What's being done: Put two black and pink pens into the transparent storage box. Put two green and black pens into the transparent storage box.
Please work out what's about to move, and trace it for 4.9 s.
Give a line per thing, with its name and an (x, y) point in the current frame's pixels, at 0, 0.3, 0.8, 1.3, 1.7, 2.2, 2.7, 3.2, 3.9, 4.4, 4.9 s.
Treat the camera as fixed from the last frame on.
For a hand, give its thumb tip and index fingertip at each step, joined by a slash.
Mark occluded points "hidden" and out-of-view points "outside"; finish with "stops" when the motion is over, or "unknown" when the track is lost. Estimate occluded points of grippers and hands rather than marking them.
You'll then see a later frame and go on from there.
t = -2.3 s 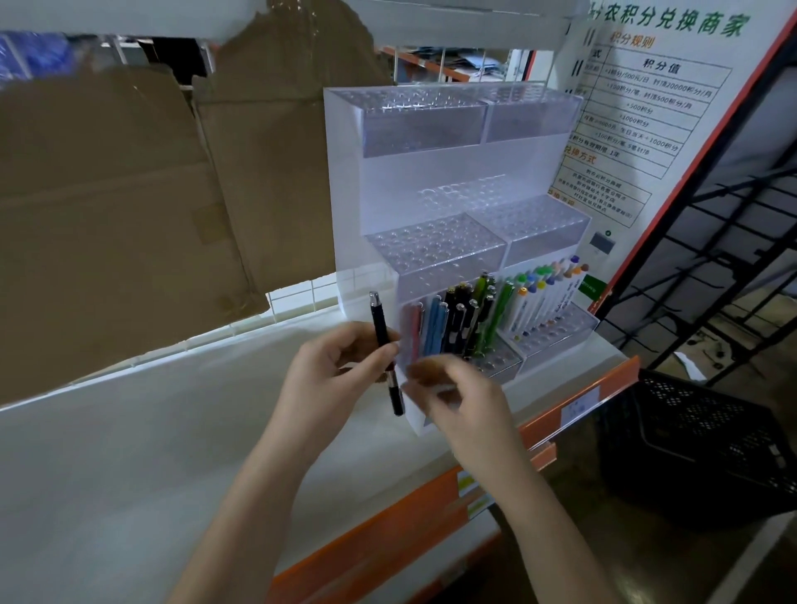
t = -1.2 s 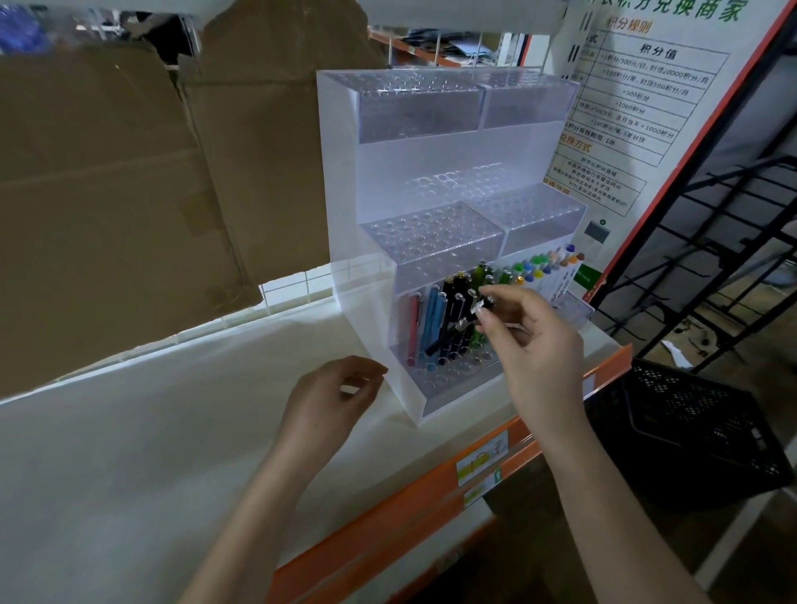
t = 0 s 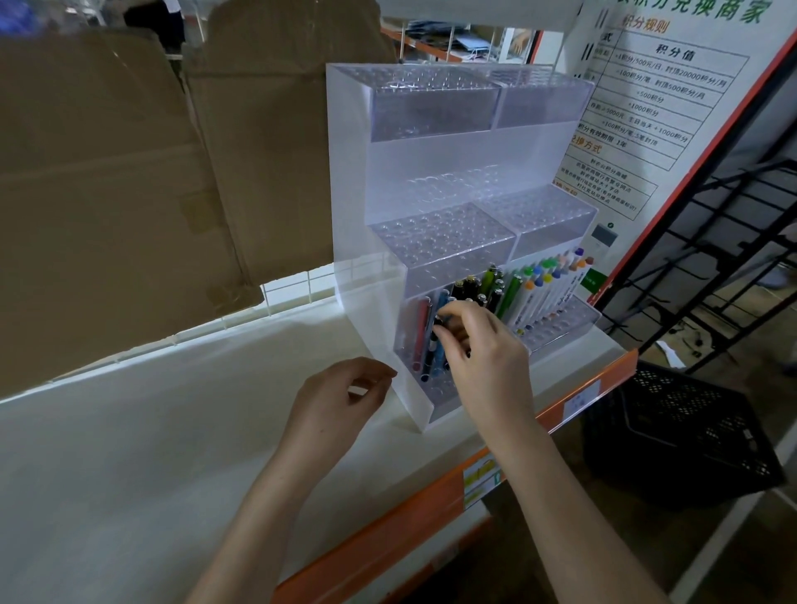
green pen: hidden hidden hidden hidden hidden hidden hidden hidden hidden (290, 501) (362, 370)
black pen with gold trim: hidden hidden hidden hidden hidden hidden outside outside outside (377, 460) (421, 343)
left hand: (385, 378)/(402, 378) (385, 376)/(402, 375) (283, 399)/(292, 388) outside outside outside outside outside outside (352, 427)/(345, 423) (383, 348)/(387, 339)
right hand: (437, 330)/(443, 312) (447, 325)/(450, 308) (307, 419)/(301, 402) (30, 550)/(12, 535) outside outside outside outside outside (393, 401)/(403, 377) (444, 297)/(454, 281)

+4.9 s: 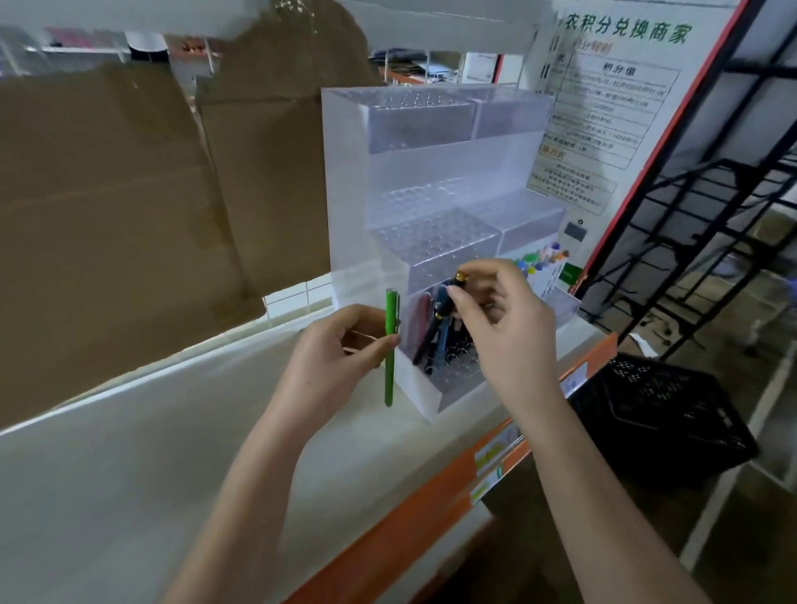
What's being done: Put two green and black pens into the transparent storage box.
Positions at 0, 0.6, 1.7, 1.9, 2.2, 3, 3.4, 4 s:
green pen: (390, 347) (377, 333) (393, 351) (404, 350) (430, 327) (423, 340) stops
black pen with gold trim: (436, 324) (418, 318) (414, 326) stops
left hand: (395, 338)/(399, 328) (382, 328)/(389, 315) (396, 342)/(408, 332) (406, 343)/(421, 334) (411, 335)/(431, 325) (383, 355)/(391, 347) (385, 358)/(392, 353) (394, 359)/(396, 349)
right hand: (448, 286)/(457, 270) (420, 291)/(426, 274) (423, 297)/(427, 292) (420, 296)/(424, 287) (435, 292)/(437, 283) (430, 310)/(439, 310) (427, 316)/(433, 310) (430, 313)/(435, 295)

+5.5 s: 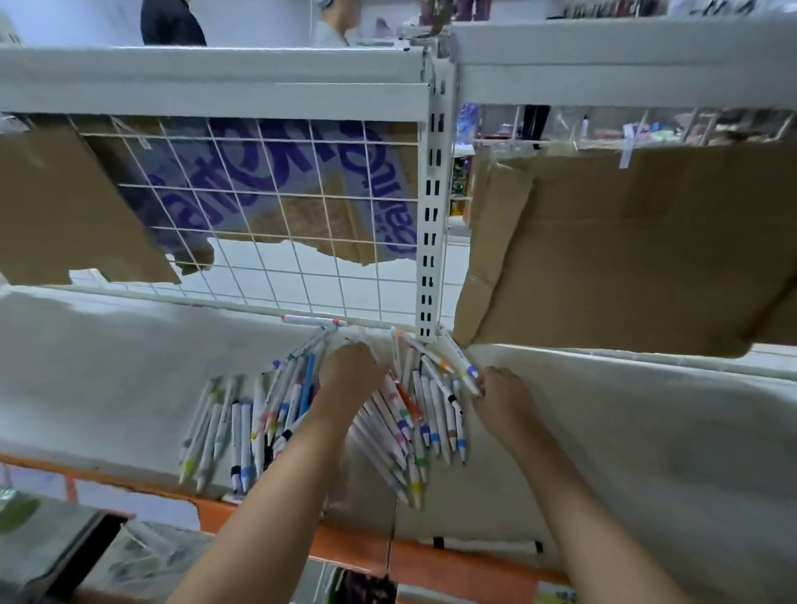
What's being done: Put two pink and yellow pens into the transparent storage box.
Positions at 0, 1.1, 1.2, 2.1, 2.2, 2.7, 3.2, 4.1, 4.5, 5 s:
left hand: (389, 355)/(369, 378) outside outside outside outside outside outside outside outside outside
right hand: (473, 385)/(479, 378) outside outside outside outside outside outside outside outside outside

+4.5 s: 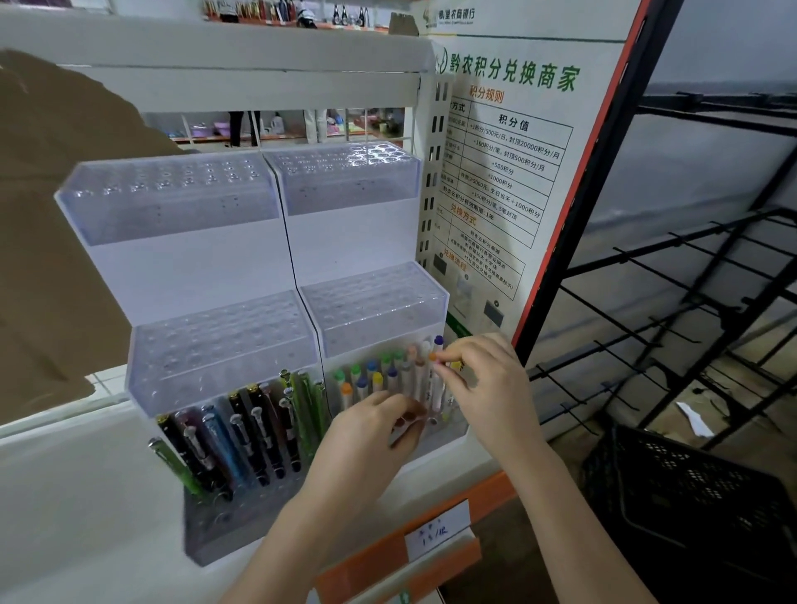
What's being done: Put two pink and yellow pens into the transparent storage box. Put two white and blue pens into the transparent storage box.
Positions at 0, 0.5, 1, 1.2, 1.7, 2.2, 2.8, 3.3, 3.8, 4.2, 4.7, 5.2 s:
white pen with lavender cap: hidden hidden hidden hidden hidden hidden hidden outside outside outside outside (387, 431)
white pen with light blue cap: hidden hidden hidden hidden hidden hidden outside outside outside outside (442, 562) (443, 379)
left hand: (424, 414)/(428, 402) (420, 426)/(426, 413) (423, 449)/(429, 435) (412, 456)/(418, 438) (155, 550)/(169, 516) outside outside outside outside outside (345, 536)/(353, 541) (404, 389)/(414, 390)
right hand: (434, 365)/(439, 355) (435, 362)/(443, 353) (431, 359)/(445, 357) (435, 359)/(446, 356) (265, 453)/(265, 432) outside outside outside outside outside (448, 536)/(470, 499) (441, 363)/(453, 336)

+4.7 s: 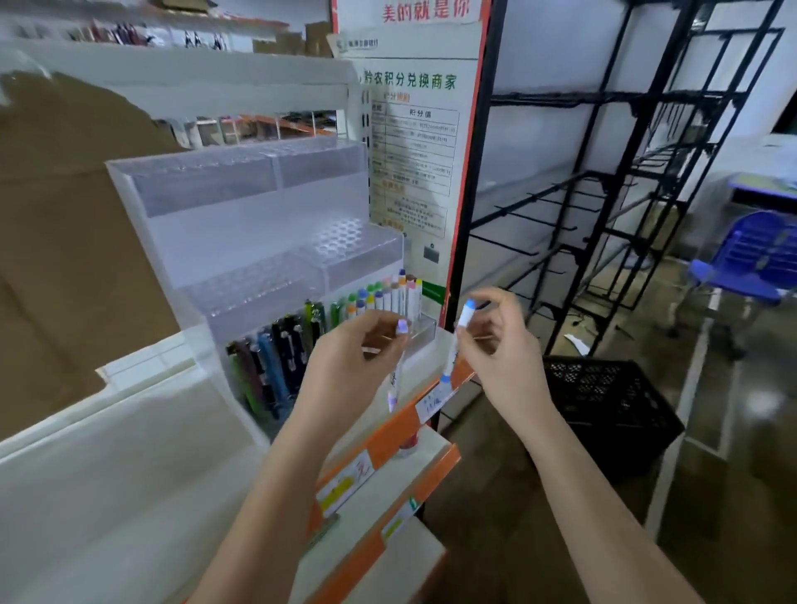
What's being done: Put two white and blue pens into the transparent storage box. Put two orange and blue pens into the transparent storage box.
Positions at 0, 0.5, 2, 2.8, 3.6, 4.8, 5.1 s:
white pen with lavender cap: (397, 365) (405, 292) (413, 265) (400, 308) (402, 304) hidden hidden
white pen with light blue cap: (457, 342) (420, 280) (408, 313) (408, 313) (408, 313) hidden hidden
left hand: (405, 333)/(413, 327) (404, 274)/(415, 264) (399, 310)/(404, 299) (397, 332)/(396, 326) (408, 328)/(406, 321) outside unknown
right hand: (456, 331)/(464, 296) (416, 269)/(420, 248) (406, 264)/(411, 232) (394, 290)/(397, 290) (426, 309)/(419, 298) outside outside

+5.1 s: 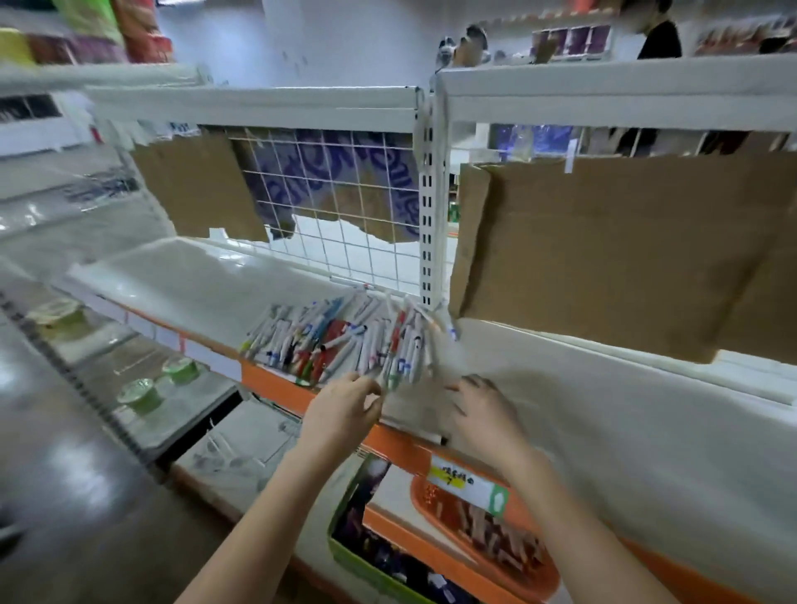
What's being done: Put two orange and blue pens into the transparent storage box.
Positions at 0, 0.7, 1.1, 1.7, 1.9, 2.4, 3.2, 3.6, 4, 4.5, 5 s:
white pen with orange cap: hidden hidden (388, 292) (507, 331) (651, 456) outside outside outside outside outside outside
white pen with dark blue cap: (448, 323) (448, 323) (449, 322) (581, 390) (766, 576) outside outside outside outside outside outside
left hand: (383, 390)/(381, 385) (392, 289)/(381, 296) (394, 295)/(384, 299) (521, 321)/(504, 321) (673, 443)/(669, 441) outside outside outside outside outside outside
right hand: (448, 398)/(446, 381) (446, 312)/(454, 318) (443, 310)/(439, 319) (551, 391)/(558, 388) (725, 558)/(756, 556) unknown

